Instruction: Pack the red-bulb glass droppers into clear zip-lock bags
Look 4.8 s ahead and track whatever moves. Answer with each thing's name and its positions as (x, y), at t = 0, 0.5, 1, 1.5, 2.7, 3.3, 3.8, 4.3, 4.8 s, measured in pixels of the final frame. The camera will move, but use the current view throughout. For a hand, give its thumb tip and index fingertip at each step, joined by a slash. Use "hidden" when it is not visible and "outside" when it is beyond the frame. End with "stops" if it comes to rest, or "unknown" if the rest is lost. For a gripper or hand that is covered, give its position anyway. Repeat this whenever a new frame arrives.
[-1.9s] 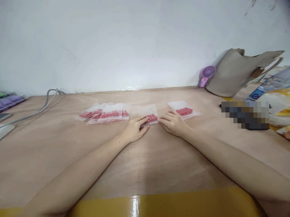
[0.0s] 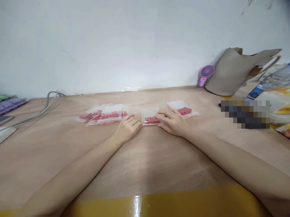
zip-lock bag of red-bulb droppers: (151, 116) (179, 108) (182, 108) (182, 108) (182, 108) (182, 108) (182, 108) hidden hidden
zip-lock bag of red-bulb droppers: (120, 112) (118, 112) (135, 112) (145, 116) (148, 115) (149, 115) (158, 109) (179, 111) (182, 111)
zip-lock bag of red-bulb droppers: hidden hidden (119, 111) (119, 111) (119, 111) (119, 111) (121, 111) (129, 114) (149, 114)
left hand: (142, 123)/(141, 126) (127, 121)/(125, 111) (140, 120)/(144, 117) (146, 127)/(147, 119) (151, 122)/(151, 123) (139, 122)/(139, 125) (130, 123)/(126, 112) (134, 122)/(136, 116) (147, 125)/(149, 117)
right hand: (159, 123)/(156, 119) (187, 106)/(183, 103) (173, 121)/(172, 118) (157, 121)/(155, 122) (161, 120)/(161, 122) (160, 121)/(159, 122) (165, 113)/(160, 115) (185, 117)/(187, 114) (157, 123)/(155, 122)

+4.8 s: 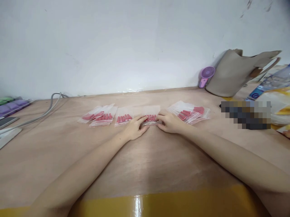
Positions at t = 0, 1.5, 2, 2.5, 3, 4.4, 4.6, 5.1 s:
zip-lock bag of red-bulb droppers: (151, 115) (148, 114) (149, 115) (152, 115) (189, 111) (186, 111) stops
zip-lock bag of red-bulb droppers: (124, 116) (124, 116) (124, 116) (122, 115) (125, 117) (148, 116) stops
left hand: (149, 126)/(150, 118) (156, 120)/(155, 122) (140, 124)/(142, 124) (138, 126)/(139, 117) (132, 124)/(131, 118) (145, 127)/(148, 122) (152, 126)/(154, 122) (155, 122)/(154, 124)
right hand: (158, 124)/(156, 123) (160, 120)/(161, 122) (162, 120)/(163, 123) (163, 115)/(160, 117) (205, 113)/(199, 111) (160, 119)/(159, 121) (159, 120)/(159, 122) (158, 121)/(159, 122)

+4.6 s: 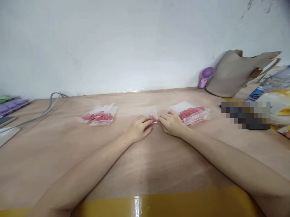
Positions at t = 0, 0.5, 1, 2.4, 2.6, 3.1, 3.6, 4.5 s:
zip-lock bag of red-bulb droppers: (147, 115) (147, 114) (148, 116) (176, 109) stops
zip-lock bag of red-bulb droppers: (107, 114) (107, 114) (107, 114) (135, 116) (147, 115) stops
left hand: (152, 126)/(154, 122) (155, 122)/(155, 124) (141, 122)/(140, 124) (148, 125)/(148, 116) (149, 122)/(150, 113) (147, 126)/(151, 119) (154, 125)/(156, 124) (141, 123)/(137, 128)
right hand: (159, 120)/(160, 122) (158, 121)/(160, 122) (160, 120)/(162, 122) (162, 122)/(159, 120) (160, 124)/(154, 120) (161, 124)/(157, 125) (158, 123)/(158, 124) (160, 122)/(159, 122)

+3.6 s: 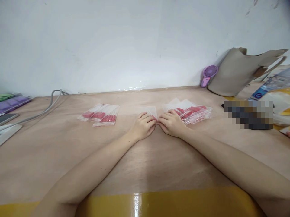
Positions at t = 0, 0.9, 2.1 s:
zip-lock bag of red-bulb droppers: (148, 114) (149, 116) (177, 109)
zip-lock bag of red-bulb droppers: (109, 116) (109, 116) (148, 119)
left hand: (155, 124)/(157, 123) (142, 122)/(138, 126) (151, 129)/(149, 117)
right hand: (159, 121)/(158, 122) (160, 121)/(160, 121) (156, 127)/(153, 123)

